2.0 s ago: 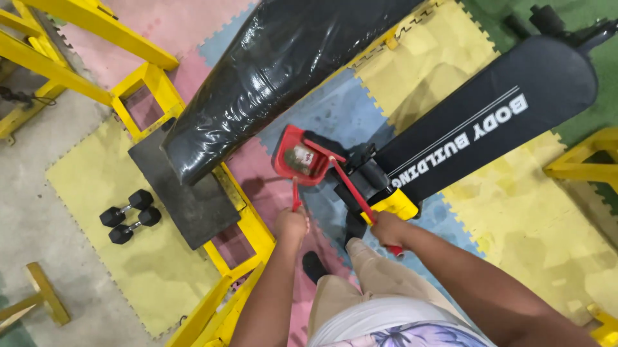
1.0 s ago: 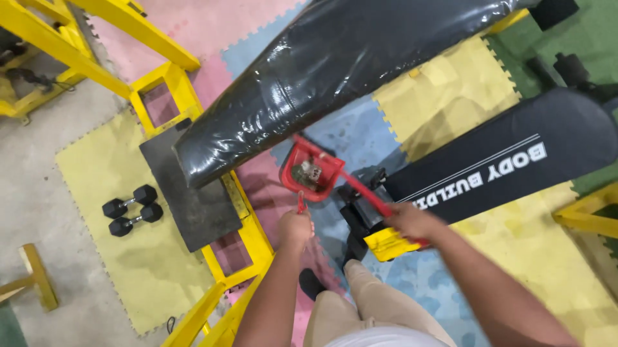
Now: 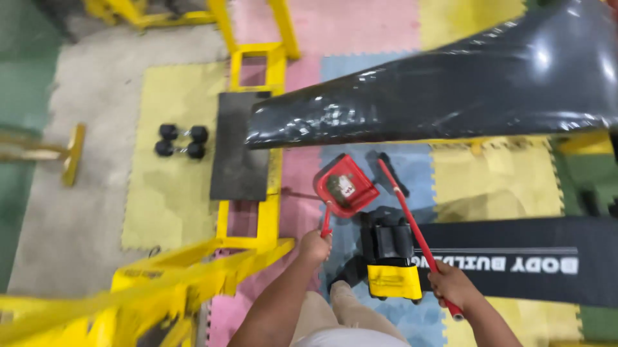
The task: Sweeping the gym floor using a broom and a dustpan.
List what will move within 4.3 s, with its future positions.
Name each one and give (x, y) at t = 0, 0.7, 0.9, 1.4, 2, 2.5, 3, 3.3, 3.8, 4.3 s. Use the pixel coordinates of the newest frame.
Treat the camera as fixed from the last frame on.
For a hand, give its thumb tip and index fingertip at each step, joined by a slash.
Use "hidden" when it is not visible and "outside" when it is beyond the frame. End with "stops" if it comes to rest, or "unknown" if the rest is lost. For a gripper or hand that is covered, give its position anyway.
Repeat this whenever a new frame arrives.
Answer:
red long-handled dustpan: (345, 188) (304, 226) (298, 240) (310, 282) (304, 342) outside outside outside outside outside
red broom with black bristles: (409, 218) (370, 252) (366, 255) (369, 273) (348, 323) outside outside outside outside outside
left hand: (330, 233)/(331, 241) (315, 272)/(318, 281) (310, 283)/(313, 293) (317, 315)/(322, 329) outside outside outside outside outside outside
right hand: (428, 274)/(424, 270) (402, 300)/(397, 291) (404, 303)/(400, 298) (424, 300)/(426, 302) (400, 313)/(401, 315) (346, 338)/(346, 335) outside outside outside outside

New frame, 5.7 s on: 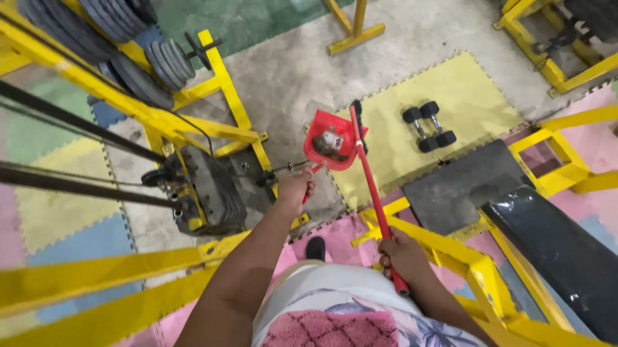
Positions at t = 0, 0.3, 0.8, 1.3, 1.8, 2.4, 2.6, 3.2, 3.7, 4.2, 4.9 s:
red long-handled dustpan: (332, 142) (318, 130) (301, 114) (301, 91) (307, 52) (311, 38) (312, 41) (304, 42) (300, 46) (299, 17) (310, 6)
red broom with black bristles: (370, 180) (355, 157) (345, 136) (345, 100) (372, 60) (407, 28) (352, 67) (394, 24) (345, 61) (412, 7) (370, 4)
left hand: (311, 173)/(312, 178) (297, 160)/(298, 166) (281, 142)/(284, 149) (278, 121)/(280, 128) (288, 82)/(290, 88) (312, 52)/(311, 61) (309, 50)/(306, 60) (299, 54)/(297, 64) (294, 62)/(292, 69) (284, 25)/(286, 33) (301, 16)/(298, 27)
right hand: (381, 241)/(378, 236) (355, 220)/(357, 209) (347, 194)/(347, 191) (354, 141)/(352, 142) (396, 93)/(396, 91) (409, 56)/(410, 57) (373, 93)/(372, 96) (428, 39)/(425, 46) (373, 76)/(371, 79) (430, 19)/(430, 23) (414, 4)/(405, 12)

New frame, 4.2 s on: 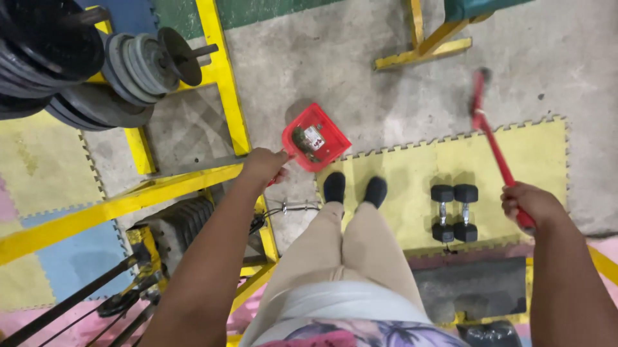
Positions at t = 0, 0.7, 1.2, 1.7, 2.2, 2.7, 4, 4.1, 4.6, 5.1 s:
red long-handled dustpan: (315, 139) (342, 97) (376, 65) (374, 66) (358, 64) (316, 63) (271, 57) (270, 53) (251, 44) (247, 44)
red broom with black bristles: (493, 145) (431, 130) (527, 104) (497, 107) (433, 115) (414, 43) (333, 84) (336, 60) outside (321, 4)
left hand: (288, 153)/(288, 164) (321, 119)/(313, 139) (344, 107)/(341, 124) (358, 94)/(356, 109) (354, 94)/(353, 105) (289, 98)/(292, 112) (276, 109)/(274, 105) (274, 104)/(272, 104) (252, 86)/(260, 101) (239, 88)/(245, 100)
right hand: (504, 188)/(502, 188) (486, 194)/(472, 176) (514, 162)/(514, 159) (578, 169)/(558, 157) (447, 172)/(451, 172) (477, 110)/(467, 90) (381, 114)/(376, 106) (403, 83)/(392, 81) outside outside

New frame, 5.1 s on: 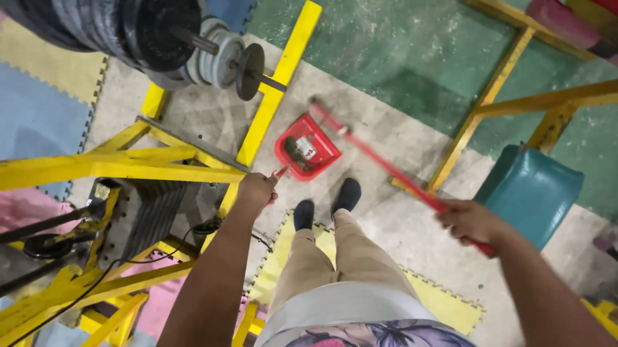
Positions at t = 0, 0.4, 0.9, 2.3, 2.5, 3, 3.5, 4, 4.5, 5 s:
red long-handled dustpan: (306, 148) (293, 142) (290, 144) (282, 129) (284, 116) (284, 102) (288, 111) (286, 121) (270, 171) (263, 194)
red broom with black bristles: (379, 161) (434, 117) (375, 140) (450, 80) (471, 58) (348, 86) (419, 20) (352, 126) (393, 58) (317, 175)
left hand: (275, 176)/(273, 187) (272, 174)/(273, 183) (267, 169)/(270, 183) (260, 161)/(267, 171) (267, 148)/(273, 157) (270, 140)/(277, 150) (277, 145)/(286, 157) (284, 155)/(292, 165) (264, 226)/(271, 233) (262, 233)/(272, 241)
right hand: (444, 220)/(434, 205) (427, 165)/(427, 163) (430, 199)/(422, 187) (462, 118)/(465, 123) (478, 85)/(480, 86) (385, 133)/(386, 118) (467, 54)/(466, 57) (407, 147)/(397, 141) (423, 89)/(429, 90) (373, 197)/(362, 184)

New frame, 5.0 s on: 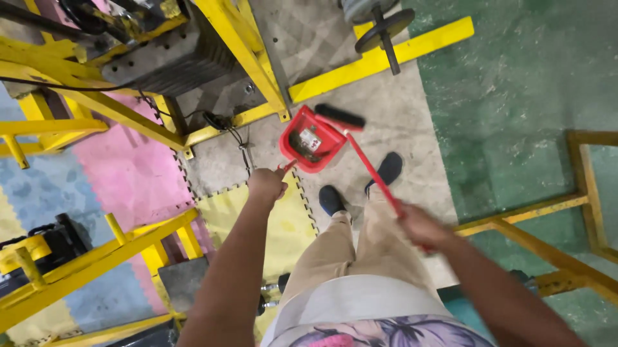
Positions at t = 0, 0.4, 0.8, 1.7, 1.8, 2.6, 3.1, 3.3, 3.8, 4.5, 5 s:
red long-handled dustpan: (311, 141) (306, 141) (301, 146) (281, 175) (281, 178) (276, 186) (279, 185) (280, 186) (296, 165) (336, 159) (447, 125)
red broom with black bristles: (367, 165) (449, 145) (345, 182) (345, 207) (351, 195) (352, 186) (337, 194) (341, 198) (449, 155) (454, 180) (549, 211)
left hand: (283, 171)/(283, 184) (289, 178)/(288, 174) (283, 178)/(281, 187) (265, 206)/(266, 220) (262, 208)/(263, 221) (268, 209)/(272, 217) (274, 212)/(277, 212) (270, 216)/(272, 221) (287, 206)/(288, 219) (304, 194)/(301, 204) (398, 162)/(390, 173)
right hand: (398, 221)/(395, 203) (459, 187)/(462, 195) (372, 226)/(368, 214) (376, 255)/(368, 240) (386, 244)/(379, 224) (405, 231)/(396, 217) (368, 234)/(367, 226) (389, 241)/(379, 230) (452, 191)/(458, 198) (474, 244)/(470, 230) (528, 238)/(529, 237)

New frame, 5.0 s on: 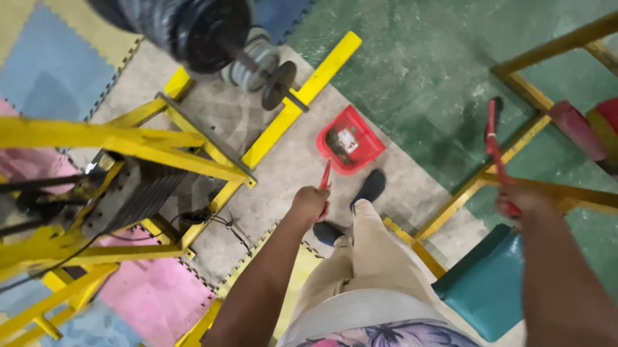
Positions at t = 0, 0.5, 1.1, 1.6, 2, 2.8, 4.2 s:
red long-handled dustpan: (349, 142) (369, 123) (417, 101) (456, 69) (438, 33) outside outside
red broom with black bristles: (496, 156) (421, 156) (465, 158) (525, 154) (445, 89) (471, 97) outside
left hand: (328, 190)/(326, 202) (346, 150)/(344, 164) (378, 131)/(375, 142) (405, 72)/(395, 83) (395, 65)/(392, 65) outside outside
right hand: (494, 190)/(495, 188) (447, 209)/(439, 200) (463, 198)/(460, 198) (521, 209)/(516, 205) (426, 133)/(422, 131) (438, 153)/(438, 148) (517, 40)/(516, 42)

